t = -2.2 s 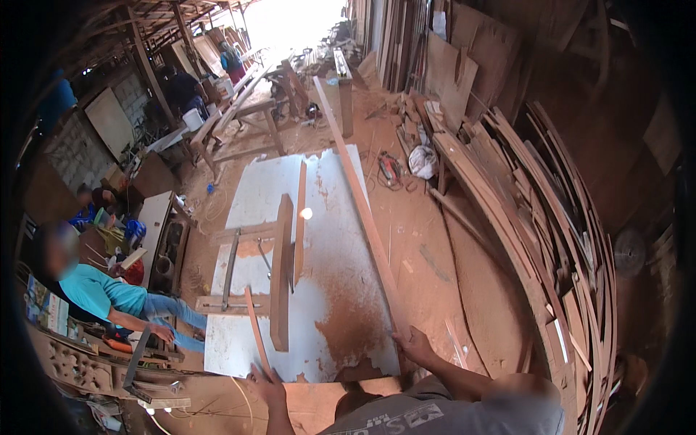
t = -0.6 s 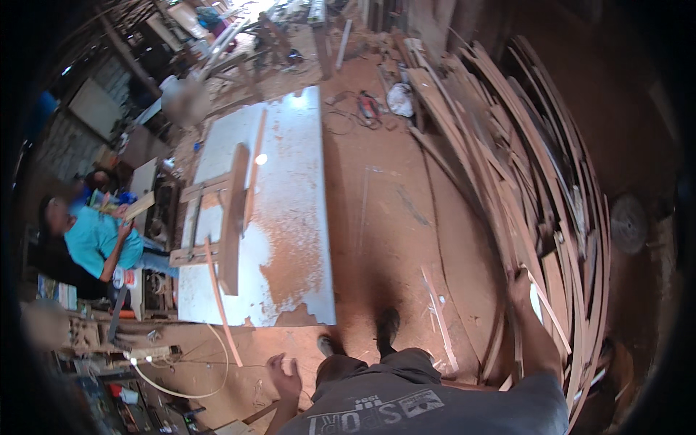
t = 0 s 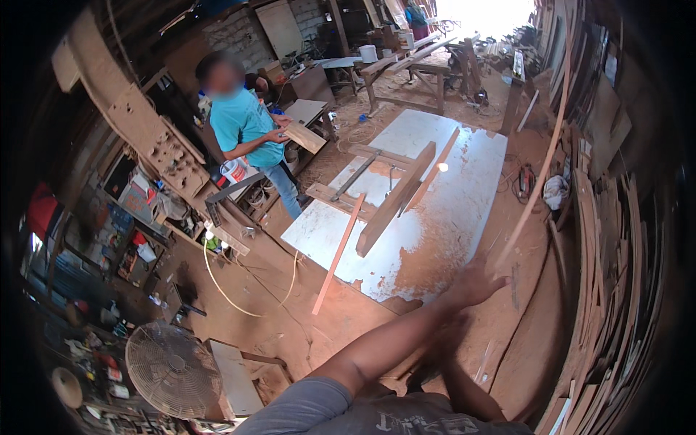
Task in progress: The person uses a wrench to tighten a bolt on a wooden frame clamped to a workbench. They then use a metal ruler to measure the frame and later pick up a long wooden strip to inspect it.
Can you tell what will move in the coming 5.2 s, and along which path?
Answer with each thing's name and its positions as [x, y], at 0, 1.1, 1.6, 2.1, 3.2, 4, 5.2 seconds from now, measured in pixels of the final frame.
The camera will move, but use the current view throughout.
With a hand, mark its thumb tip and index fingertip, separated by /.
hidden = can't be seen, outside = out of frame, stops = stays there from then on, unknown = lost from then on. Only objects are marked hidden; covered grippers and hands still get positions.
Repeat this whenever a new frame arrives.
long thin bowed wooden strip: [552, 147] [388, 274] [341, 337] [309, 345] [311, 337] [315, 332] [322, 322]
left hand: [501, 280]/[488, 252] [313, 373]/[315, 360] [260, 418]/[257, 416] [247, 423]/[242, 421] [246, 428]/[237, 424] [248, 423]/[240, 421] [254, 411]/[250, 412]
right hand: [443, 322]/[447, 317] [332, 343]/[321, 347] [370, 284]/[394, 276] [321, 312]/[345, 295] [334, 292]/[359, 276] [347, 282]/[369, 264] [336, 294]/[362, 277]

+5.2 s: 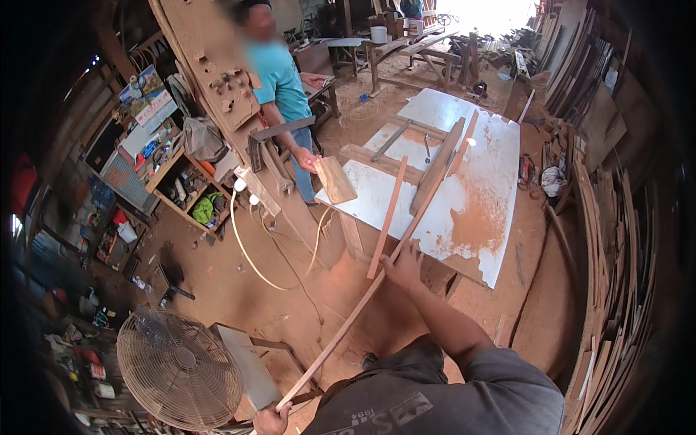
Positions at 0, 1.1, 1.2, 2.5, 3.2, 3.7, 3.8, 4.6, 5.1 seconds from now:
long thin bowed wooden strip: [372, 289] [378, 279] [378, 279] [379, 281] [389, 262] [396, 250] stops
left hand: [288, 406]/[281, 408] [311, 381]/[301, 388] [312, 380]/[301, 387] [344, 339]/[331, 350] [362, 318]/[346, 327] [340, 344]/[333, 340] [325, 368]/[317, 367] [319, 365]/[311, 371] [329, 351]/[320, 360]
right hand: [385, 257]/[411, 238] [396, 239]/[419, 221] [397, 238]/[420, 220] [379, 267]/[406, 245] [393, 245]/[415, 225] [399, 236]/[421, 213] [403, 235]/[424, 214] [361, 299]/[390, 273] [365, 287]/[393, 262]

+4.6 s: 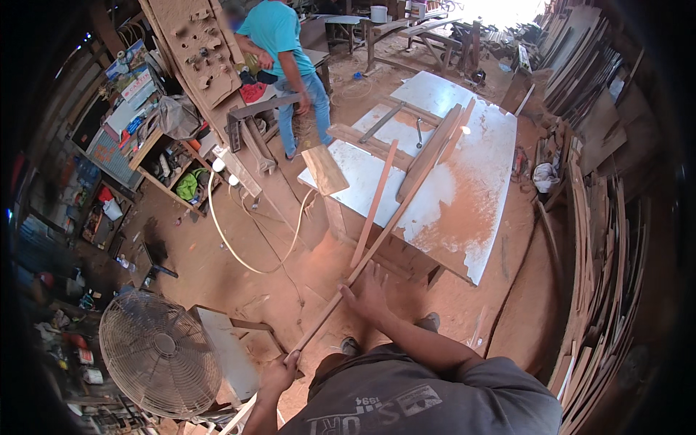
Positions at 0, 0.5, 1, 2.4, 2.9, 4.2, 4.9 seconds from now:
long thin bowed wooden strip: [376, 245] [378, 240] [394, 219] [404, 203] [406, 198] [409, 199] [411, 194]
left hand: [297, 352]/[289, 357] [307, 339]/[298, 347] [319, 323]/[310, 336] [345, 291]/[338, 296] [311, 337]/[304, 346] [339, 302]/[329, 312] [317, 328]/[301, 341]
right hand: [341, 286]/[373, 260] [346, 273]/[376, 249] [358, 257]/[386, 233] [384, 222]/[407, 202] [389, 213]/[414, 192] [368, 246]/[396, 226] [383, 227]/[408, 207]

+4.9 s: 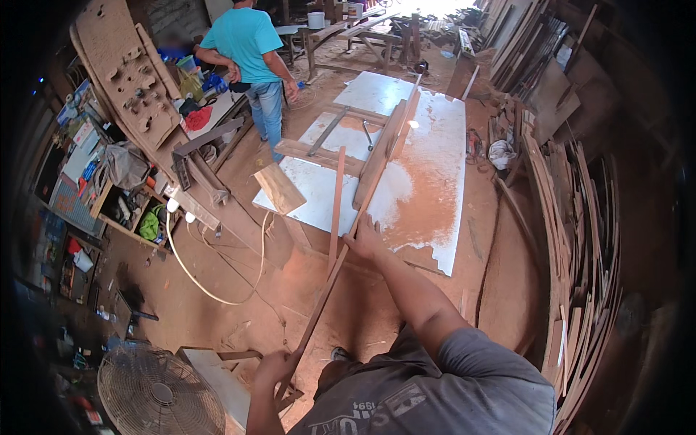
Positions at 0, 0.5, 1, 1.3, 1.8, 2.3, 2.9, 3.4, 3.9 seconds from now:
long thin bowed wooden strip: [367, 200] [364, 200] [372, 191] [369, 192] [370, 191] [373, 182] [377, 178] [382, 166] [387, 153]
left hand: [302, 349]/[290, 364] [279, 391]/[260, 410] [273, 400]/[273, 423] [279, 394]/[279, 415] [292, 370]/[293, 390] [305, 341]/[306, 362] [317, 314]/[317, 336] [326, 295]/[324, 317] [335, 268]/[334, 292]
right hand: [344, 237]/[365, 212] [350, 224]/[371, 200] [352, 215]/[374, 194] [326, 271]/[351, 244] [335, 252]/[358, 229] [340, 244]/[363, 218] [343, 314]/[346, 277] [339, 316]/[342, 278] [337, 298]/[342, 261]

